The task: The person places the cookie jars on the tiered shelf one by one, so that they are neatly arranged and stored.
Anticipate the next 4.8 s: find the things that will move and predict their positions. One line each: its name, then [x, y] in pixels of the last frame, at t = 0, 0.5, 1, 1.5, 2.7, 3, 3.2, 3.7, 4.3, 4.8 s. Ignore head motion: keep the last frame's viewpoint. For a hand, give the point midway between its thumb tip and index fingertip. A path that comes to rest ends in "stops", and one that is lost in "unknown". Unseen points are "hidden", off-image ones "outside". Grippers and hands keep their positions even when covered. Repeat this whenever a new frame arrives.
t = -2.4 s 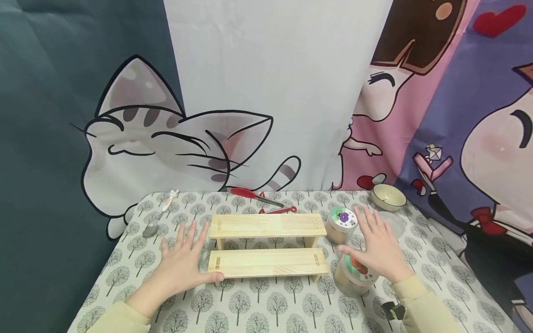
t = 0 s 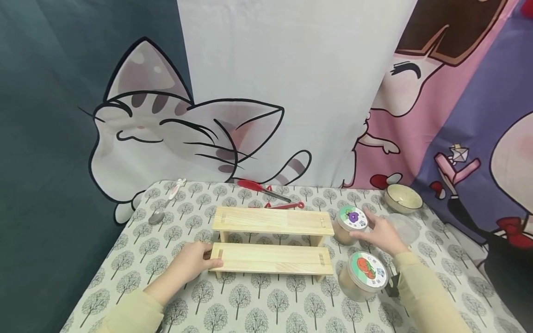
cookie jar with purple fruit lid: [350, 225] [350, 225] [353, 225] [359, 221] [327, 211] [313, 208] [303, 207] [282, 205] [255, 204] [250, 205]
right hand: [359, 221] [359, 220] [364, 220] [372, 215] [335, 205] [322, 203] [312, 201] [288, 198] [257, 199] [254, 197]

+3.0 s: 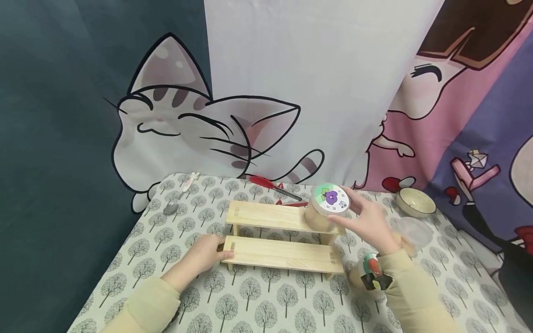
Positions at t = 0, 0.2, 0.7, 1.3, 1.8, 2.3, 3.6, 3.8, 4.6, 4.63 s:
cookie jar with purple fruit lid: [326, 207] [316, 206] [295, 202] [268, 200] [263, 201] stops
right hand: [336, 202] [326, 200] [301, 195] [271, 195] [268, 193] [271, 193] [326, 201] [339, 203] [391, 209] [392, 209]

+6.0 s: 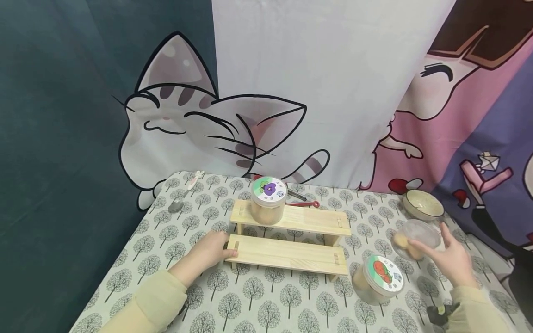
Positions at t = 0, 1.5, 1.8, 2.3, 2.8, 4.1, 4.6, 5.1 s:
cookie jar with plain clear lid: [416, 240] [417, 240] [417, 239] [417, 238] [413, 231] [372, 217] [349, 213] [334, 209]
right hand: [434, 232] [430, 237] [430, 237] [432, 237] [426, 228] [385, 210] [359, 206] [343, 203]

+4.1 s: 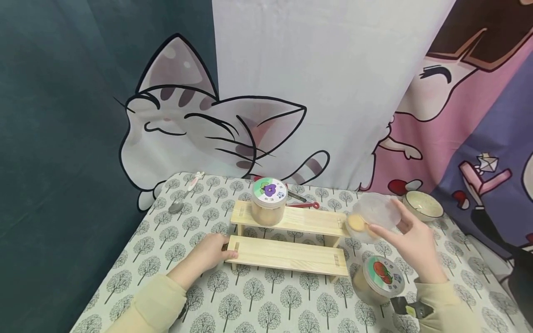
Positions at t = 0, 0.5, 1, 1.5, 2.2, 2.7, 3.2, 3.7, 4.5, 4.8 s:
cookie jar with plain clear lid: [372, 217] [349, 213] [334, 210] [321, 208] stops
right hand: [385, 211] [359, 207] [343, 204] [328, 202] [327, 200] [329, 200] [339, 206] [358, 217] [385, 244] [389, 258]

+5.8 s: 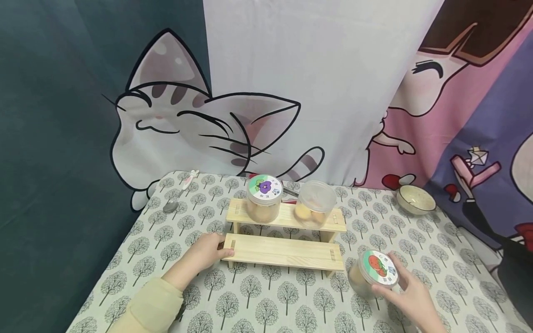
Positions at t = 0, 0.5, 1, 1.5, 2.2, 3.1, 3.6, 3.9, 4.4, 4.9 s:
cookie jar with red fruit lid: [372, 274] [373, 271] [373, 262] [367, 256] [339, 250] [293, 251] [275, 249] [269, 247] [264, 247] [264, 245]
right hand: [383, 270] [384, 268] [384, 259] [378, 250] [346, 246] [297, 247] [278, 244] [272, 242] stops

